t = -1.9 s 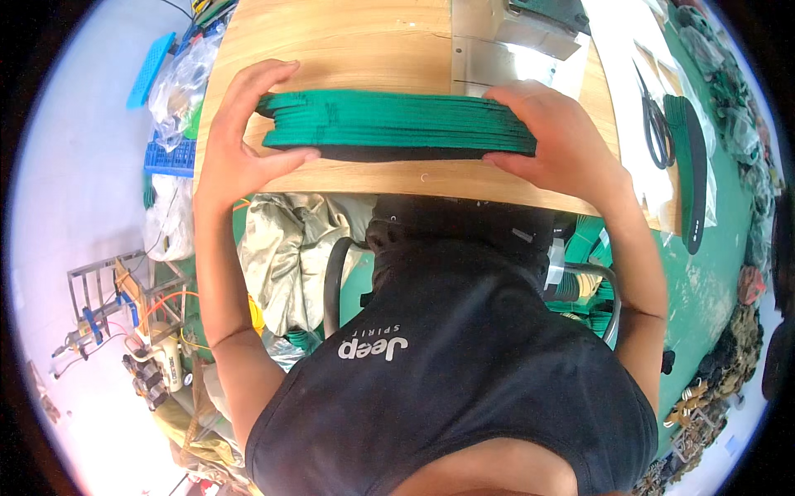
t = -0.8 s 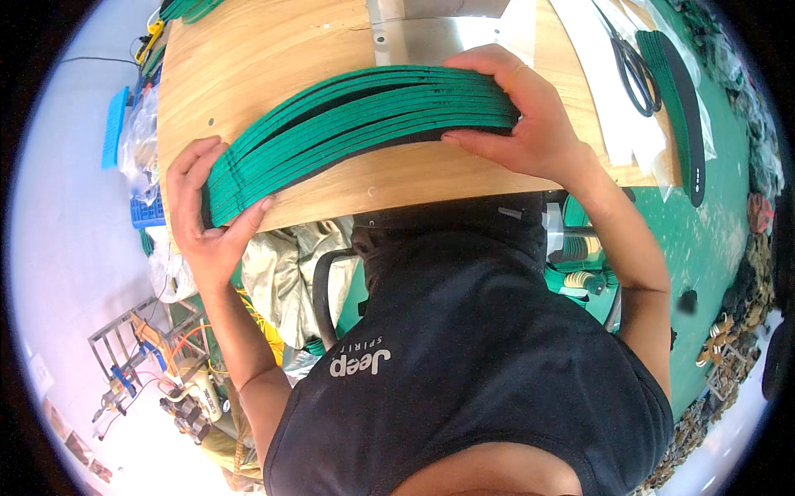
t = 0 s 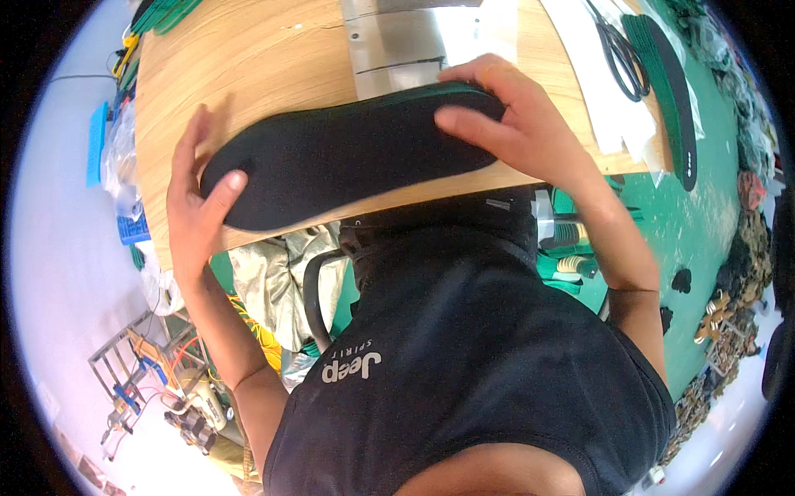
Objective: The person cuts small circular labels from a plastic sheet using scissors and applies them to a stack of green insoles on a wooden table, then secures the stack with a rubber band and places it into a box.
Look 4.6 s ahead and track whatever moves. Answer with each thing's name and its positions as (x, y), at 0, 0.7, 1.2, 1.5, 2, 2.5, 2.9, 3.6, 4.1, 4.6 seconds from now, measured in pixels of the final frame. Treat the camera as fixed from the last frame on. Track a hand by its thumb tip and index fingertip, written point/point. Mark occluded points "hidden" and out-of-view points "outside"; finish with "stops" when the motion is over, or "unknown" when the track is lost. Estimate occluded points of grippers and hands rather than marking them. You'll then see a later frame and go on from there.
stack of black and green insoles: (348, 154) (360, 150) (361, 151) (357, 149) (355, 131) (343, 108) (322, 70) (323, 50) stops
left hand: (219, 165)/(201, 124) (267, 228)/(207, 129) (265, 220)/(200, 122) (268, 206)/(181, 121) (261, 199)/(193, 120) (251, 181)/(207, 116) (243, 145)/(201, 89) (242, 111)/(207, 47) (197, 120)/(158, 74) (446, 127)/(453, 123)
right hand: (448, 120)/(456, 74) (485, 176)/(472, 79) (478, 169)/(468, 79) (483, 160)/(475, 76) (478, 144)/(465, 64) (470, 111)/(463, 29) (460, 66)/(462, 12) (456, 43)/outside (504, 39)/outside (493, 28)/outside

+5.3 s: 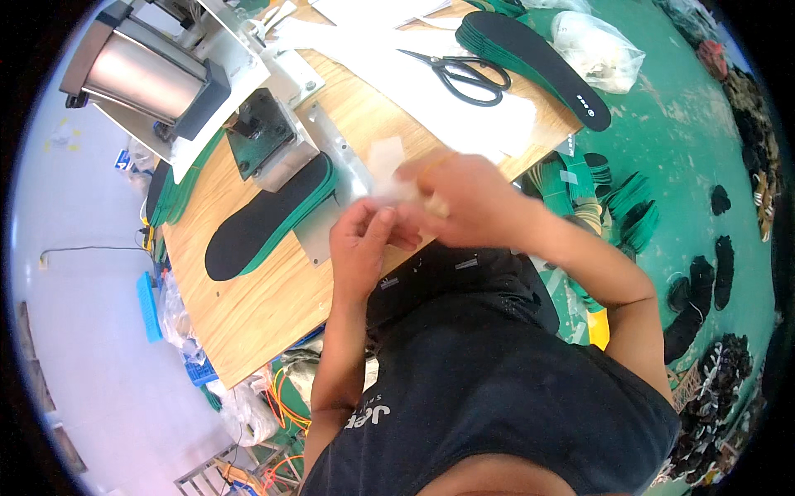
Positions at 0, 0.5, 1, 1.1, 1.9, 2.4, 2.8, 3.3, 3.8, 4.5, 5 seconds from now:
black scissors: (460, 73) (458, 72) (537, 85) (534, 120) (475, 239) (476, 196) (477, 249) (453, 274) (456, 277) (457, 289) (549, 178)
short translucent film strip: (390, 174) (411, 157) (427, 144) (415, 154) (408, 205) (409, 205) (385, 194) (401, 192) (413, 200) (424, 211) (522, 313)
small cut logo label: hidden hidden hidden hidden hidden hidden hidden hidden hidden (397, 260) (370, 245)
left hand: (382, 206)/(396, 206) (412, 205)/(407, 195) (428, 165)/(422, 157) (391, 170)/(396, 165) (365, 230)/(352, 213) (383, 245)/(380, 225) (362, 228)/(366, 228) (382, 231)/(383, 232) (387, 240)/(386, 238) (396, 257)/(398, 261) (490, 316)/(490, 309)
right hand: (407, 201)/(410, 181) (479, 81)/(478, 65) (509, 80)/(497, 50) (516, 130)/(502, 108) (458, 280)/(443, 239) (427, 232)/(432, 186) (467, 321)/(455, 235) (466, 332)/(440, 263) (472, 325)/(439, 266) (470, 341)/(446, 282) (522, 217)/(525, 157)

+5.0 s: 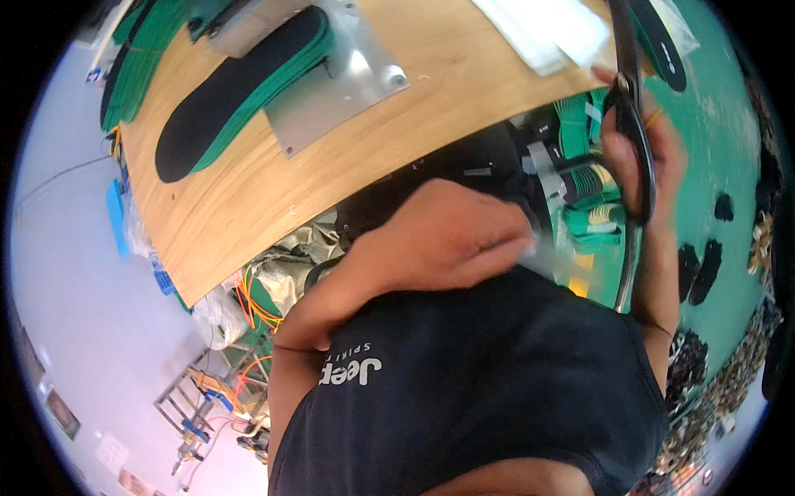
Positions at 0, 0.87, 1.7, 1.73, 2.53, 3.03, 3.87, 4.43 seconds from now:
black scissors: (630, 112) (522, 12) stops
small cut logo label: (371, 129) (297, 81) (272, 40) (275, 38) stops
left hand: (511, 251)/(512, 242) (260, 136)/(272, 95) (241, 116)/(211, 63) stops
right hand: (590, 143)/(605, 74) (328, 90)/(337, 113) (356, 75)/(295, 41) (355, 77)/(294, 43) (332, 89)/(295, 39) (334, 85)/(298, 38) (328, 109)/(286, 58) (337, 93)/(295, 42)

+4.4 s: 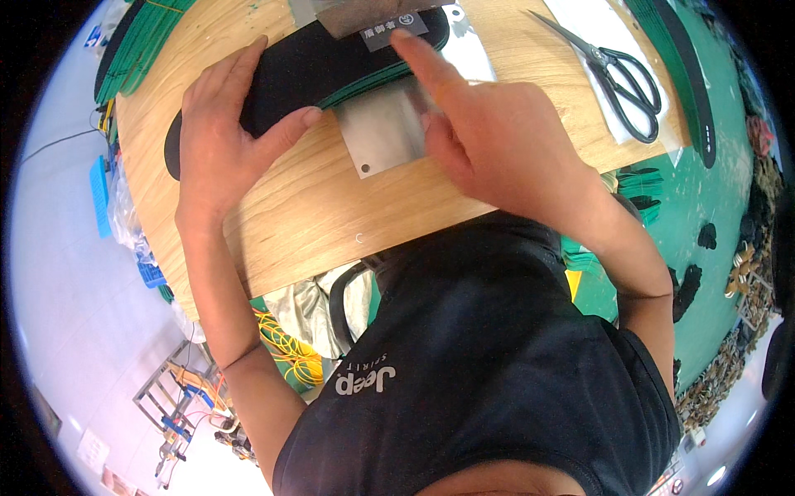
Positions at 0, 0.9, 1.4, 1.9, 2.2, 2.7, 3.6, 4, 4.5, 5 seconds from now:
black scissors: (607, 74) (607, 74) (607, 74) (607, 74) (607, 74) (607, 74) (658, 91) (580, 255) (566, 121) (563, 165)
long clear strip of printed labels: hidden hidden outside (588, 9) (596, 49) (592, 219) (436, 191) (422, 189) (454, 252) (428, 249)
left hand: (305, 113)/(268, 38) (289, 103)/(231, 30) (174, 230)/(129, 180) (277, 175)/(281, 139) (409, 177)/(419, 138) (554, 135)/(574, 55) (391, 111)/(416, 97) (361, 121)/(375, 99) (421, 193)/(438, 172) (428, 186)/(430, 171)

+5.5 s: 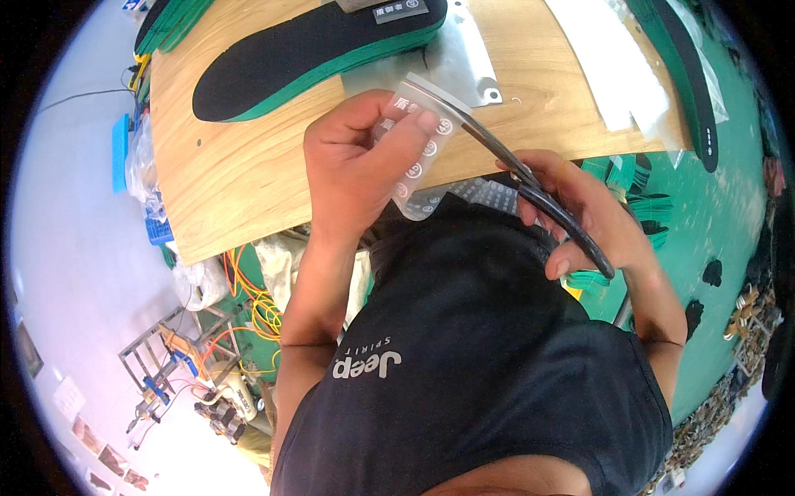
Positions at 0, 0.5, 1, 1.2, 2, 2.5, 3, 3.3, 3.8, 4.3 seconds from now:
black scissors: (528, 184) (527, 188) (520, 186) (521, 189) (639, 47) (632, 35) stops
long clear strip of printed labels: (414, 186) (423, 201) (431, 202) (431, 205) (555, 231) (470, 163) (462, 139) (432, 174) (445, 96) (433, 98)
thin plastic offcut: hidden hidden hidden (458, 118) (435, 147) stops
left hand: (427, 118)/(426, 113) (448, 127)/(443, 126) (441, 132)/(452, 134) (443, 134)/(454, 141) (524, 241)/(532, 238) (385, 103)/(359, 43) (327, 56)/(327, 10) (268, 33)/(275, 7) (277, 0)/(302, 13) (307, 7)/(307, 27)
right hand: (547, 297)/(510, 155) (545, 283)/(504, 165) (528, 281)/(503, 158) (524, 282)/(508, 160) (640, 50)/(649, 25) (484, 174)/(480, 160) (477, 146)/(468, 143) (453, 171)/(456, 163) (441, 38)/(443, 67) (429, 39)/(432, 69)

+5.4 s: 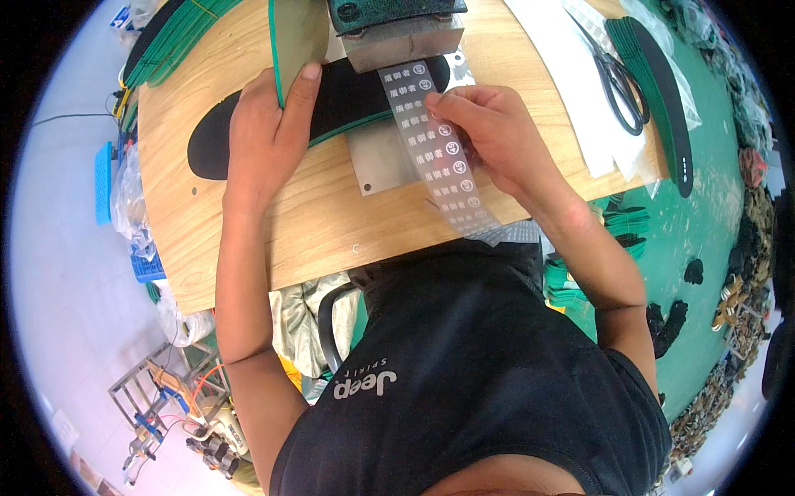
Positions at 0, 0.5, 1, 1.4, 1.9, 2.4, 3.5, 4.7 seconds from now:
long clear strip of printed labels: (436, 155) (441, 155) (439, 151) (440, 160) (509, 164) (440, 159) (437, 156) (441, 162)
left hand: (312, 66)/(312, 83) (313, 67)/(310, 80) (314, 68)/(304, 90) (361, 116)/(327, 58) (344, 113)/(322, 61) (266, 85)/(267, 73) (306, 60)/(299, 61) (348, 106)/(320, 63)
right hand: (430, 95)/(431, 123) (433, 98)/(429, 120) (432, 96)/(430, 119) (434, 88)/(432, 119) (524, 129)/(509, 140) (446, 101)/(436, 121) (436, 103)/(431, 125) (458, 107)/(448, 129)

